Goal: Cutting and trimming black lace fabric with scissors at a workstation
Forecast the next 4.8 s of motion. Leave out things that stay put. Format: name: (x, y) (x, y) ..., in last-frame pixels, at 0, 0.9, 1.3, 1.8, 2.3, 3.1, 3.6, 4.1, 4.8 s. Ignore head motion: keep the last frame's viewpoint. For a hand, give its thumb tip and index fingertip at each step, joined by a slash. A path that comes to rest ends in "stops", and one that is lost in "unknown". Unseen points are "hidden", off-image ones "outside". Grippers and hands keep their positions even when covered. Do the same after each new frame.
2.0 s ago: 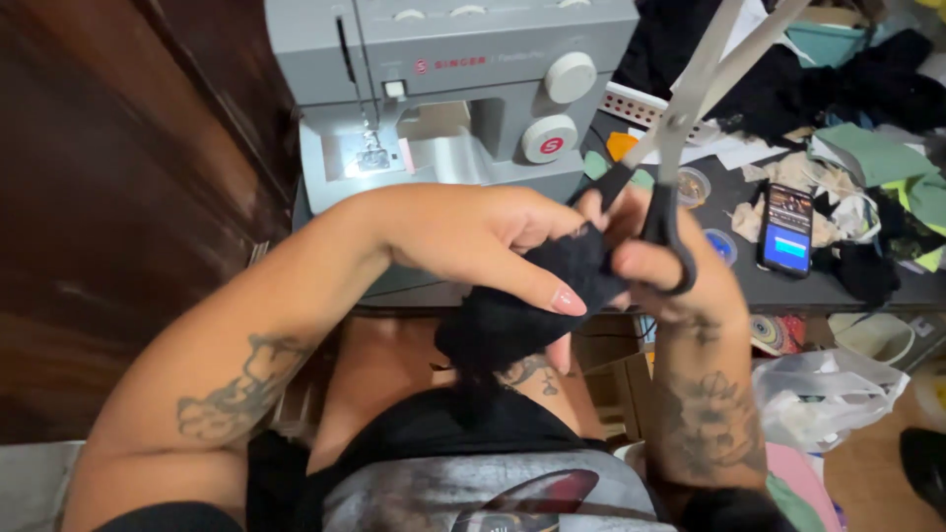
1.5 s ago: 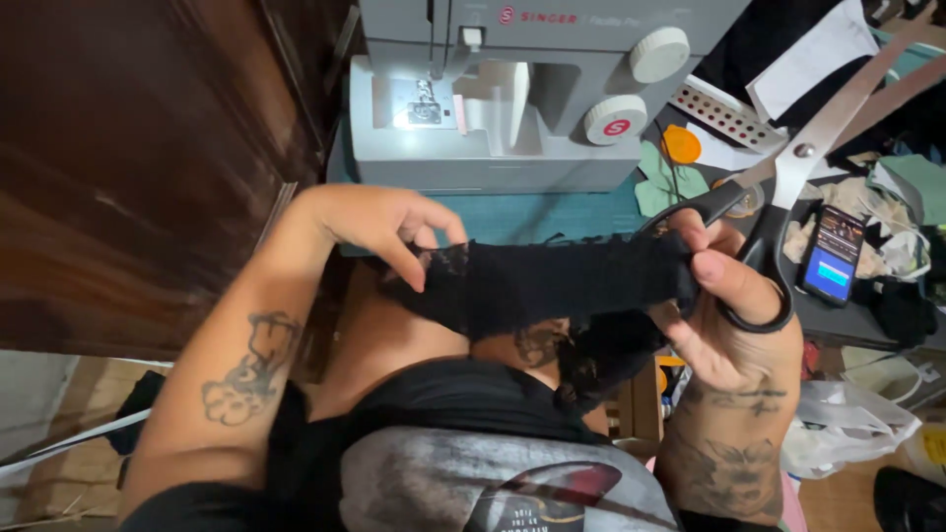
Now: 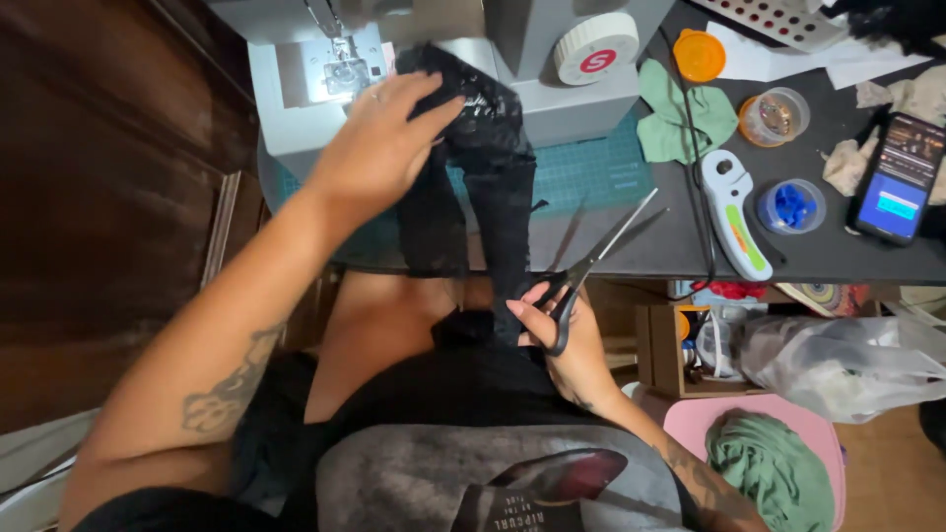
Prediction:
black-handled scissors: (581, 270) (610, 300) (624, 357) (633, 337) (614, 281) (608, 270) (687, 259) (852, 124) outside
black lace garment: (491, 170) (479, 216) (495, 265) (520, 228) (524, 193) (561, 176) (562, 201) (535, 221) outside
left hand: (429, 127)/(455, 93) (458, 257)/(462, 281) (493, 262)/(486, 266) (491, 185)/(467, 168) (521, 166)/(516, 115) (566, 109)/(578, 30) (559, 202)/(545, 93) (543, 241)/(540, 68) outside
right hand: (511, 302)/(528, 299) (521, 330)/(540, 320) (525, 392)/(544, 374) (527, 363)/(547, 357) (558, 323)/(546, 305) (548, 316)/(552, 295) (593, 301)/(599, 281) (915, 129)/(698, 102) outside

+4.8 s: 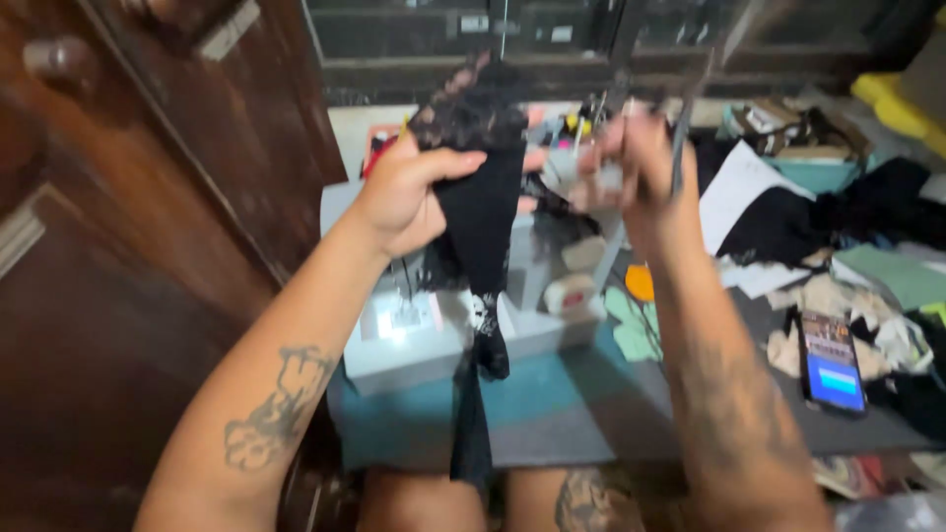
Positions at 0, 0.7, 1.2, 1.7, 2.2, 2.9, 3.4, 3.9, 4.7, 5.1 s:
black-handled scissors: (683, 126) (609, 336) (645, 378) (627, 323) (594, 309) (607, 245) (604, 243) (600, 239) (744, 395) (662, 321)
black lace garment: (480, 192) (471, 181) (421, 228) (425, 422) (399, 376) (390, 369) (387, 374) (377, 371) (506, 397) (517, 335)
gray Singer sewing machine: (473, 281) (473, 281) (473, 281) (476, 253) (453, 229) (447, 231) (444, 244) (440, 262) (429, 328) (429, 328)
teal cutting mat: (495, 414) (495, 414) (495, 414) (490, 392) (471, 359) (471, 353) (468, 352) (462, 353) (438, 359) (438, 359)
left hand: (483, 161)/(493, 75) (480, 112)/(516, 78) (356, 183)/(366, 151) (411, 414)/(385, 435) (386, 336)/(350, 352) (367, 326)/(323, 311) (328, 331)/(310, 308) (336, 350)/(299, 322) (480, 323)/(510, 314) (512, 343)/(518, 332)
right hand: (630, 122)/(610, 153) (526, 345)/(536, 345) (561, 352)/(580, 362) (574, 335)/(605, 336) (552, 309)/(581, 309) (565, 259)/(569, 262) (584, 252)/(570, 262) (584, 250)/(575, 256) (652, 423)/(677, 418) (622, 323)/(648, 320)

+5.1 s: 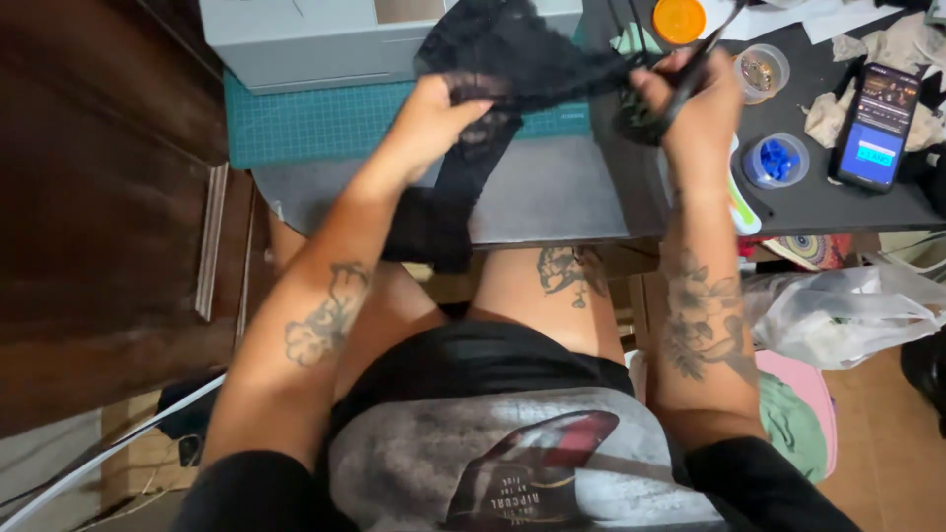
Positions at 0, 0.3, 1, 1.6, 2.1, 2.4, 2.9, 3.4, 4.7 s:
black-handled scissors: (695, 66) (701, 170) (583, 272) (646, 183) (654, 180) (568, 250) (603, 254) (627, 268) (600, 296)
black lace garment: (495, 89) (508, 142) (503, 153) (496, 152) (502, 159) (501, 169) (503, 168) hidden (511, 166)
left hand: (488, 101)/(496, 85) (494, 56)/(497, 67) (495, 55)/(516, 45) (488, 103)/(456, 95) (507, 135)/(519, 115) (517, 124)/(532, 94) (549, 121)/(558, 107) unknown
right hand: (638, 71)/(676, 66) (654, 129)/(667, 139) (518, 315)/(536, 305) (566, 203)/(569, 208) (579, 209)/(578, 215) (518, 277)/(527, 265) (545, 282)/(552, 271) (568, 305)/(565, 297) (580, 347)/(546, 347)

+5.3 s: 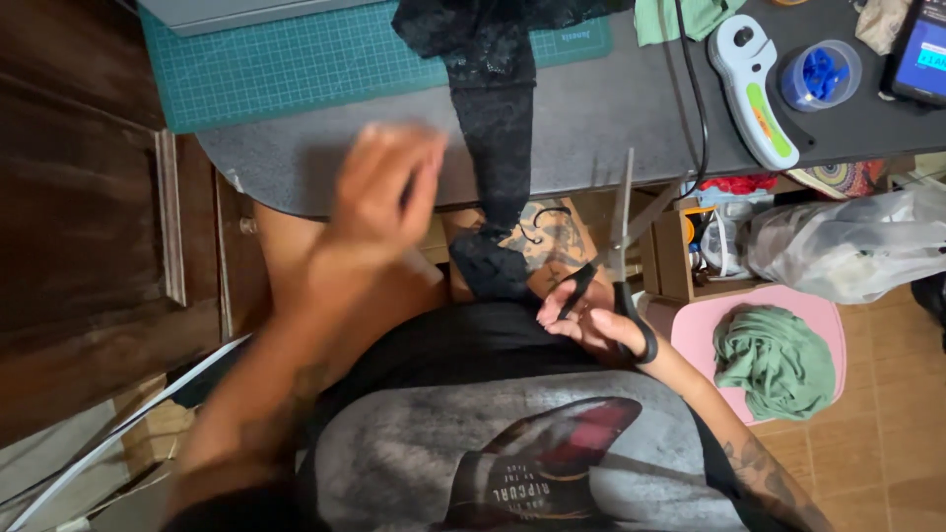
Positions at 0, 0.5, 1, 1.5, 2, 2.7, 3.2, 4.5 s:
black-handled scissors: (618, 248) (676, 152) (500, 9) outside outside outside outside (623, 266)
black lace garment: (492, 100) (488, 102) (483, 121) (485, 116) (486, 120) (473, 104) (471, 89) (477, 118)
left hand: (439, 160)/(449, 144) (497, 232)/(482, 215) (498, 263)/(474, 263) (482, 230)/(479, 213) (482, 252)/(460, 210) (496, 201)/(486, 184) (520, 186)/(517, 114) (505, 267)/(498, 240)
right hand: (596, 318)/(554, 295) (578, 206)/(562, 175) (476, 90)/(460, 97) (487, 78)/(463, 88) (492, 73)/(467, 87) (507, 31)/(489, 49) (537, 10)/(506, 29) (571, 311)/(551, 309)

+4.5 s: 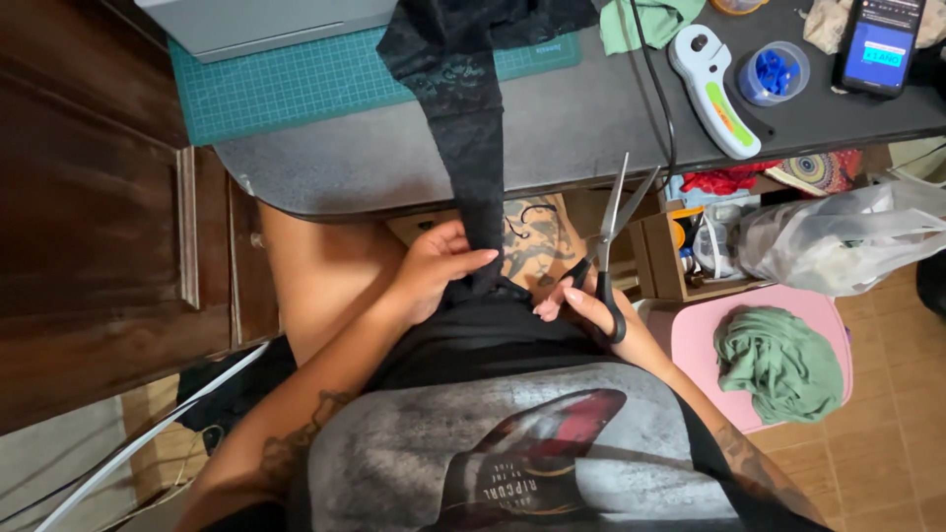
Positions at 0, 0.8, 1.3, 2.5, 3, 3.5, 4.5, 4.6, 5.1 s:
black-handled scissors: (605, 244) (595, 255) (573, 272) (533, 275) stops
black lace garment: (464, 118) (471, 126) (470, 125) (471, 128) stops
left hand: (496, 256)/(490, 232) (504, 246)/(496, 210) (504, 254)/(492, 207) (496, 229)/(495, 203) (499, 223)/(502, 209) (501, 217)/(504, 210) (497, 220)/(503, 214) stops
right hand: (558, 287)/(541, 291) (561, 292)/(546, 320) (540, 333)/(530, 342) (523, 327)/(520, 353) (516, 324)/(514, 347) (513, 321)/(513, 347) (512, 318)/(525, 358) stops

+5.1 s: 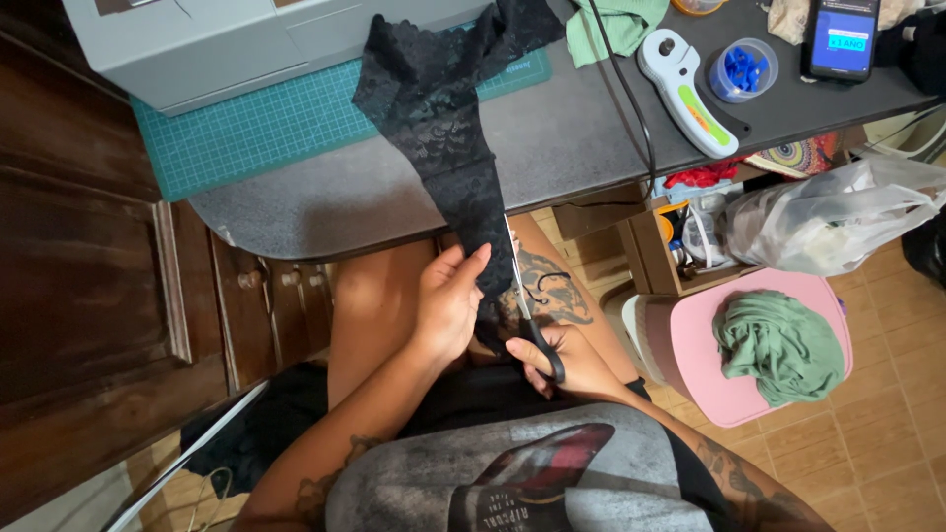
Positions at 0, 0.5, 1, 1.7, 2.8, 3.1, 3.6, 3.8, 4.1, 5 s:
black lace garment: (454, 161) (453, 163) (453, 165) (454, 164) (456, 168) (459, 172) (460, 177) stops
left hand: (486, 249)/(492, 241) (486, 258)/(491, 251) (485, 258)/(491, 249) (489, 253)/(493, 246) (492, 257)/(496, 256) (494, 265)/(496, 268) (491, 273)/(497, 269) (490, 275)/(496, 271) (493, 279)/(499, 276) (494, 281)/(500, 278)

